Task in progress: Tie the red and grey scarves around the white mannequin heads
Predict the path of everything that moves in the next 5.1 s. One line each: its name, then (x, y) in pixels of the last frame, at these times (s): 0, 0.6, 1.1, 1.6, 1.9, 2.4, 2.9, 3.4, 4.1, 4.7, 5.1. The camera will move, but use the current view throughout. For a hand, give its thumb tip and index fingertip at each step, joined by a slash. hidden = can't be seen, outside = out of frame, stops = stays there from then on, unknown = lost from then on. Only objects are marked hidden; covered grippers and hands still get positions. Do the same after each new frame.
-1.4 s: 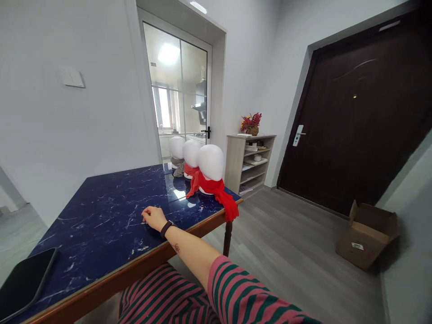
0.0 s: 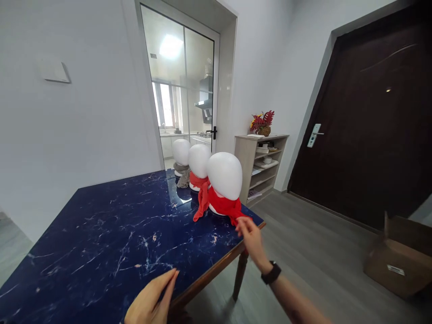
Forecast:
white mannequin head: (225, 178) (225, 179) (235, 181) (169, 178) (146, 181) (130, 187) stops
bright red scarf: (226, 206) (233, 213) (232, 221) (171, 233) (156, 229) (148, 232) (150, 235) (151, 236) (150, 235) (146, 229) (144, 222)
left hand: (175, 282)/(180, 272) (220, 215)/(212, 204) (216, 217)/(213, 198) (148, 218)/(149, 204) (131, 219)/(132, 208) (124, 224)/(124, 214) (133, 224)/(136, 220) (127, 232)/(125, 235) (130, 231)/(128, 229) (113, 226)/(114, 224) (111, 234)/(107, 227)
right hand: (240, 220)/(237, 222) (238, 192)/(236, 193) (238, 196)/(233, 196) unknown

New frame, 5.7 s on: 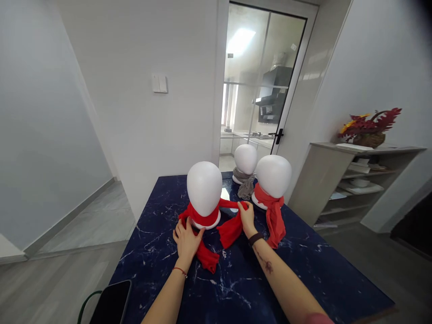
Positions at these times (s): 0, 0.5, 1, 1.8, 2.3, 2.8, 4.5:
bright red scarf: (208, 221) (195, 211) (190, 197) (183, 175) (234, 242) (207, 253) (281, 263)
left hand: (202, 227)/(188, 218) (204, 227)/(190, 217) (205, 227)/(189, 218) (205, 227)/(189, 218) (205, 228)/(190, 217) (205, 228)/(190, 218) (214, 212)/(199, 202)
right hand: (241, 201)/(241, 200) (198, 145)/(195, 144) unknown

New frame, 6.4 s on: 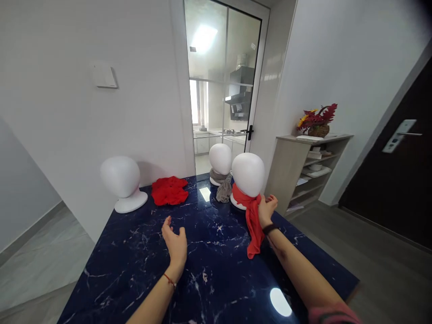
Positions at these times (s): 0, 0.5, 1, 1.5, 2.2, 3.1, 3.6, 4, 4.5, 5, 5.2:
white mannequin head: (248, 177) (249, 178) (203, 209) (167, 234) (164, 246) stops
coral red scarf: (252, 214) (253, 213) (216, 263) (195, 280) (196, 279) (186, 277) (175, 277) (187, 266) (199, 272) (191, 277) (141, 250)
left hand: (178, 227)/(169, 217) (200, 256)/(199, 240) (194, 253)/(184, 234) (173, 267)/(159, 250) (179, 276)/(181, 271) (181, 282)/(181, 281) (159, 295)/(149, 309) (143, 281)/(151, 281) (181, 271)/(166, 248) (179, 272)/(167, 249) (181, 271)/(169, 252)
right hand: (262, 198)/(268, 197) (259, 192)/(257, 194) unknown

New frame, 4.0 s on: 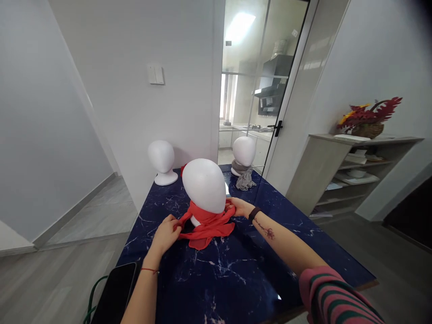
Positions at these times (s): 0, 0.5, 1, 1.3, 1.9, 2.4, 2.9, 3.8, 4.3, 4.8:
white mannequin head: (204, 189) (204, 189) (204, 189) (204, 189) (204, 189) (206, 194) (210, 188) (169, 178) (157, 175) (156, 176)
coral red scarf: (209, 226) (219, 231) (213, 231) (185, 198) (234, 231) (229, 228) (231, 227) (222, 213) (201, 197) (201, 193)
left hand: (179, 226)/(184, 229) (204, 228)/(194, 211) (203, 228)/(195, 211) (204, 228)/(196, 214) (210, 229)/(194, 212) (212, 225)/(196, 205) (214, 211)/(199, 199) unknown
right hand: (223, 200)/(224, 200) (225, 209)/(229, 214) (228, 155)/(227, 158) (197, 136)/(195, 137) (255, 203)/(253, 193) (236, 227)/(232, 225) (237, 225)/(234, 221) (214, 214)/(207, 205) (196, 202)/(194, 191) (204, 190)/(203, 176)

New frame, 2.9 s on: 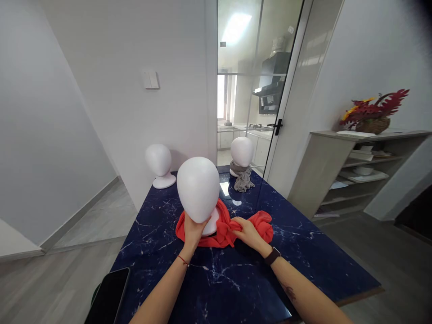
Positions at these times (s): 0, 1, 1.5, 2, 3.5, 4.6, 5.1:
white mannequin head: (198, 193) (162, 183) (151, 180) stops
white mannequin head: (242, 154) (242, 154) (242, 154) (242, 154) (247, 163) (243, 189) (243, 189)
coral red scarf: (226, 230) (217, 216) (198, 200) (195, 197) stops
grey scarf: (242, 177) (242, 177) (242, 177) (242, 177) (242, 191) (243, 236) (240, 225)
right hand: (232, 228)/(229, 224) (210, 217)/(202, 208) (193, 205)/(191, 194) (199, 193)/(198, 178) (247, 185)/(249, 184) (251, 221)/(252, 221) unknown

